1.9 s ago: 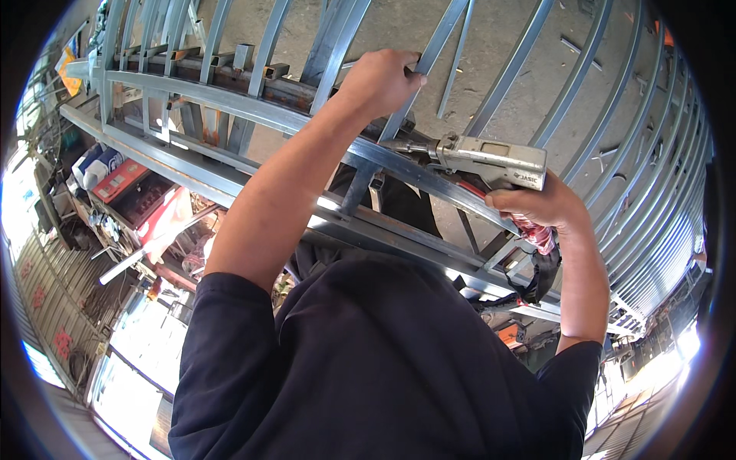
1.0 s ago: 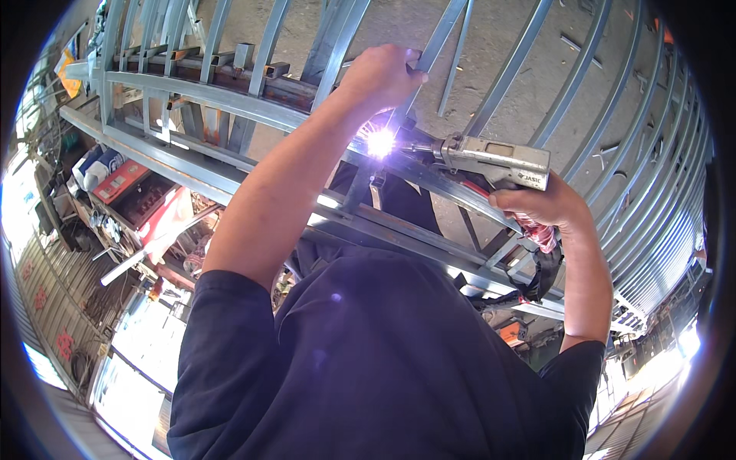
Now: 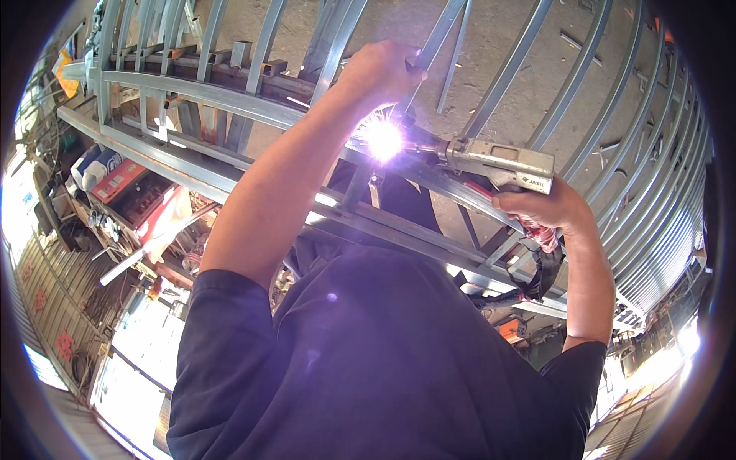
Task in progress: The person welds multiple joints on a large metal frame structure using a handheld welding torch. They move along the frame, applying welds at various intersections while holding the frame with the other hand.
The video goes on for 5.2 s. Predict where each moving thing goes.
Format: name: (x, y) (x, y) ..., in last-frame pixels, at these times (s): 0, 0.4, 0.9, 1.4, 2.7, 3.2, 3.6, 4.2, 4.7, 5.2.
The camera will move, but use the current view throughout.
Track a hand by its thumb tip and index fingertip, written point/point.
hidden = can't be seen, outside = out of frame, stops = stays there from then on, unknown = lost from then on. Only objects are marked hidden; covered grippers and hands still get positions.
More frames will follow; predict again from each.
silver handheld welding torch: (497, 162) (508, 166) (494, 162) (493, 162) (529, 193) (530, 193) (530, 194) (534, 197) (568, 228) (563, 331)
left hand: (421, 74)/(411, 56) (423, 76)/(413, 56) (424, 76)/(415, 60) (424, 76)/(413, 54) (477, 116)/(467, 89) (475, 114)/(465, 98) (475, 114)/(464, 96) (474, 112)/(469, 94) (455, 69)/(433, 65) (393, 228)/(387, 225)
right hand: (497, 202)/(491, 176) (505, 209)/(499, 176) (494, 203)/(488, 172) (491, 201)/(485, 170) (531, 230)/(524, 199) (531, 231)/(522, 198) (532, 232)/(525, 200) (534, 235)/(528, 204) (551, 264)/(549, 241) (531, 330)/(542, 325)

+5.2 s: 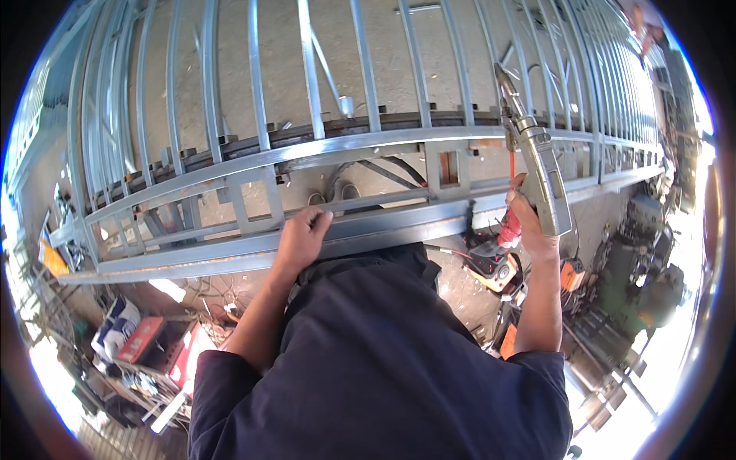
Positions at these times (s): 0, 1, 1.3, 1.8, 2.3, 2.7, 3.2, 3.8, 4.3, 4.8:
silver handheld welding torch: (538, 164) (621, 177) (581, 127) (442, 81) (433, 90) (432, 93) (433, 92) (436, 92) (440, 93) (461, 85)
left hand: (325, 215)/(323, 219) (428, 186)/(401, 168) (418, 184)/(393, 167) (337, 82)/(322, 77) (363, 93)/(349, 94) (364, 91)/(347, 89) (363, 92)/(349, 88) (361, 92)/(349, 89) (361, 92)/(350, 89) (360, 89)/(344, 85)
right hand: (510, 195)/(515, 181) (618, 208)/(618, 166) (596, 161)/(576, 116) (474, 104)/(449, 95) (457, 109)/(437, 105) (458, 111)/(436, 107) (458, 112)/(434, 106) (459, 111)/(438, 107) (465, 115)/(444, 108) (488, 107)/(469, 102)

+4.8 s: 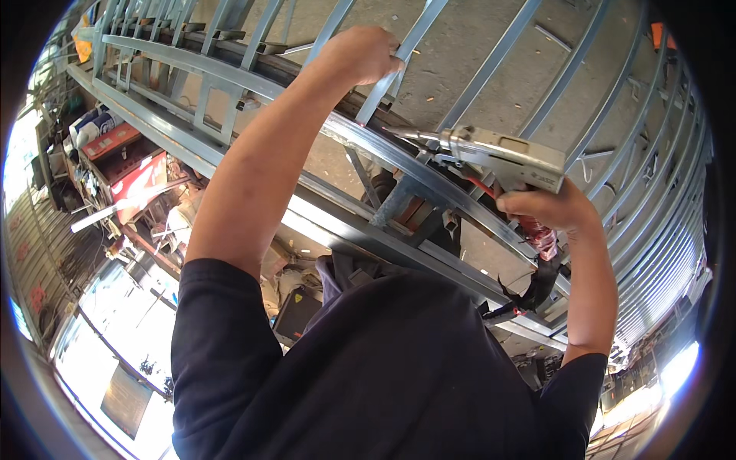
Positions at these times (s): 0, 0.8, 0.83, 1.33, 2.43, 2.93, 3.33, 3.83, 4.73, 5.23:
silver handheld welding torch: (504, 155) (509, 185) (509, 185) (512, 187) (541, 200) (536, 220) (537, 220) (538, 220) (543, 225) (526, 273)
left hand: (399, 65)/(390, 47) (454, 104)/(447, 78) (455, 105)/(448, 79) (452, 102)/(448, 77) (460, 97)/(453, 69) (501, 145)/(500, 118) (499, 145)/(499, 118) (497, 143)/(496, 116) (498, 142)/(497, 115) (401, 196)/(385, 174)
right hand: (504, 207)/(496, 178) (511, 230)/(502, 193) (510, 230)/(502, 192) (512, 231)/(503, 192) (534, 244)/(531, 216) (539, 258)/(535, 235) (539, 257)/(535, 229) (539, 258)/(535, 231) (543, 263)/(541, 238) (518, 308)/(530, 258)

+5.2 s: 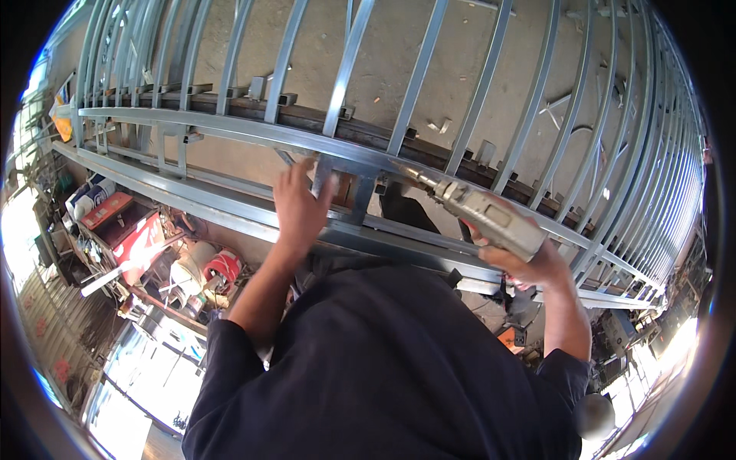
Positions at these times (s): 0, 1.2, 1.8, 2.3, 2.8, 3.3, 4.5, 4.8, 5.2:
silver handheld welding torch: (481, 213) (363, 218) (361, 217) (364, 219) (369, 223) (409, 239) (408, 235) (408, 236) (414, 237)
left hand: (331, 177)/(310, 161) (334, 171)/(330, 169) (334, 170)/(330, 168) (335, 169)/(329, 163) (333, 171)/(328, 168) (344, 195)/(326, 169) unknown
right hand: (486, 254)/(479, 195) (377, 242)/(369, 199) (372, 240)/(365, 198) (372, 239)/(368, 197) (377, 247)/(373, 203) (418, 268)/(415, 224) (419, 262)/(413, 216) (420, 263)/(414, 219) (429, 266)/(418, 219)

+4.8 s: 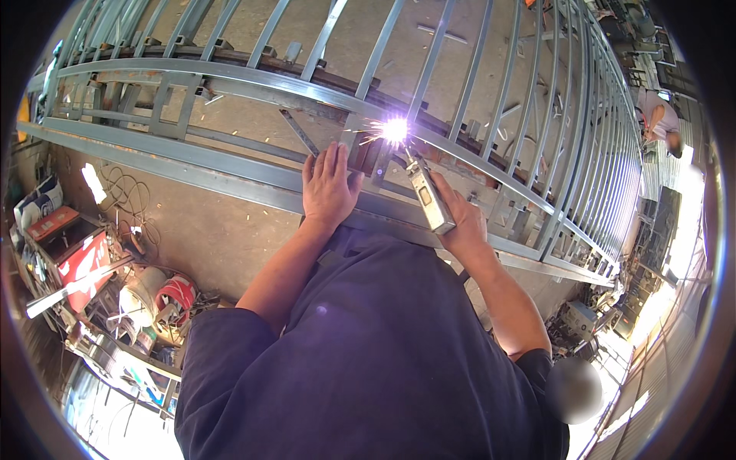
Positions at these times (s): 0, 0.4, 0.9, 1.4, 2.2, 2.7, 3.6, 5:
silver handheld welding torch: (425, 193) (429, 195) (472, 212) (406, 169) (404, 165) (403, 166) (416, 164) (407, 180)
left hand: (359, 175)/(342, 145) (358, 175)/(342, 145) (248, 193)/(223, 201) (237, 192)/(247, 196) stops
right hand: (434, 222)/(435, 171) (441, 225)/(437, 172) (478, 237)/(468, 188) (425, 197)/(405, 182) (419, 194)/(409, 185) (418, 195)/(411, 186) (435, 195)/(426, 185) (423, 203)/(398, 178)

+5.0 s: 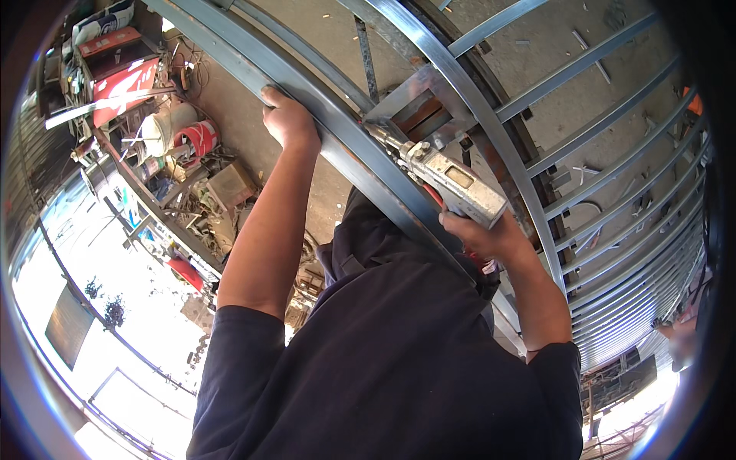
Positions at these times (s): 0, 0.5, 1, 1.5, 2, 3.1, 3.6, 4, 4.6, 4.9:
silver handheld welding torch: (450, 181) (446, 183) (450, 184) (462, 188) (453, 189) (446, 198) (439, 202) (443, 200) (460, 196) (461, 190)
right hand: (446, 219)/(442, 171) (445, 218)/(442, 162) (447, 220)/(444, 165) (453, 229)/(452, 195) (447, 224)/(446, 174) (442, 234)/(444, 176) (437, 231)/(441, 176) (442, 234)/(443, 179) (450, 235)/(453, 188) (452, 229)/(450, 196)

